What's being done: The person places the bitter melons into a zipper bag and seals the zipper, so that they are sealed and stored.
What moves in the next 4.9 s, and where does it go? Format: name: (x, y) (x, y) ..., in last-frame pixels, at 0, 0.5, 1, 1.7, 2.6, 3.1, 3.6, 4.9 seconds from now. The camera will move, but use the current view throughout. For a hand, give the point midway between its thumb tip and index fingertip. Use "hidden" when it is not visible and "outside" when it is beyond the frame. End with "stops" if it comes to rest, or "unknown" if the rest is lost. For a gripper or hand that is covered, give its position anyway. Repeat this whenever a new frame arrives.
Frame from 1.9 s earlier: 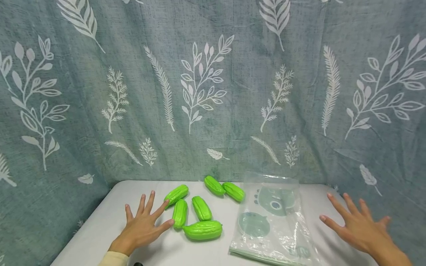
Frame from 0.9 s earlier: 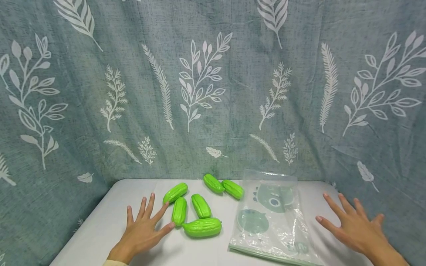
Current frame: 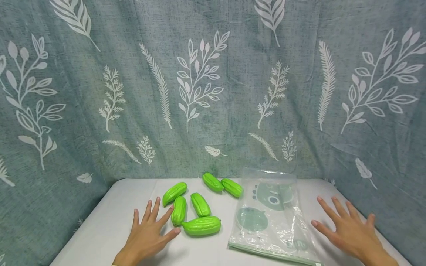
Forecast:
left hand: (182, 213) (188, 218) (192, 222) (208, 228) (218, 234) (224, 241) (235, 244) (257, 258)
right hand: (317, 206) (313, 209) (305, 214) (296, 220) (281, 237) (281, 249) (283, 252) (285, 236)

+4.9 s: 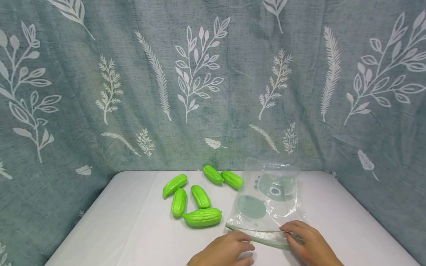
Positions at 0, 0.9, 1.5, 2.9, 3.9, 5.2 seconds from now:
left hand: (256, 250) (260, 256) (258, 243) (260, 237) (264, 229) (270, 230)
right hand: (285, 229) (292, 229) (293, 236) (291, 226) stops

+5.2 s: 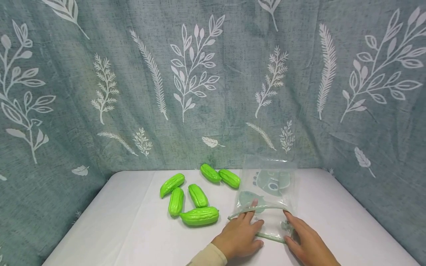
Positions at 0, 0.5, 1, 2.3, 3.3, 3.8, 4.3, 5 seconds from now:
left hand: (266, 228) (263, 236) (247, 232) (200, 208) (203, 210) stops

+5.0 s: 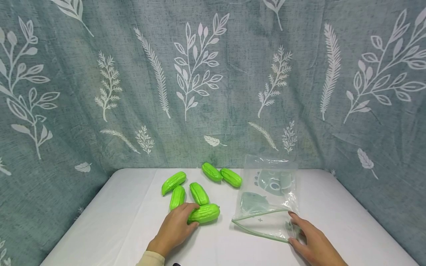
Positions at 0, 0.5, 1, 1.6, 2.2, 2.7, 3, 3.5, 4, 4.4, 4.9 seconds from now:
large green bitter melon: (202, 214) (203, 215) (206, 214) (209, 209) (215, 213) (222, 217) (225, 220) (234, 225) (244, 232) (248, 231) (253, 231)
left hand: (205, 212) (205, 212) (209, 211) (213, 207) (219, 209) (224, 215) (227, 217) (235, 223) (245, 231) (251, 230) (255, 231)

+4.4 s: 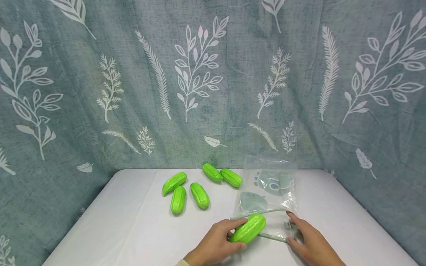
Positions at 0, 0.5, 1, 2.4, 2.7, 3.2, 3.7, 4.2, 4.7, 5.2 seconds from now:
large green bitter melon: (248, 230) (252, 230) (259, 232) (270, 229) (270, 227) (272, 226) (272, 225) (273, 223) (272, 221) (272, 218)
left hand: (251, 229) (255, 230) (259, 232) (272, 228) (271, 228) (274, 228) (273, 237) (277, 241) (278, 232) (277, 227)

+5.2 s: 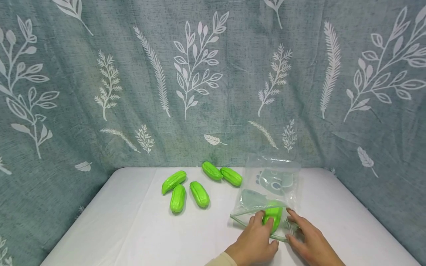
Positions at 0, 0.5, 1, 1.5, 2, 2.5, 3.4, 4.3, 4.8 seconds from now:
large green bitter melon: (272, 217) (273, 218) (273, 217) (274, 215) (273, 212) (274, 211) (275, 206) stops
left hand: (277, 226) (278, 239) (282, 246) (285, 245) (283, 242) (283, 240) (282, 233) (283, 242) (282, 242)

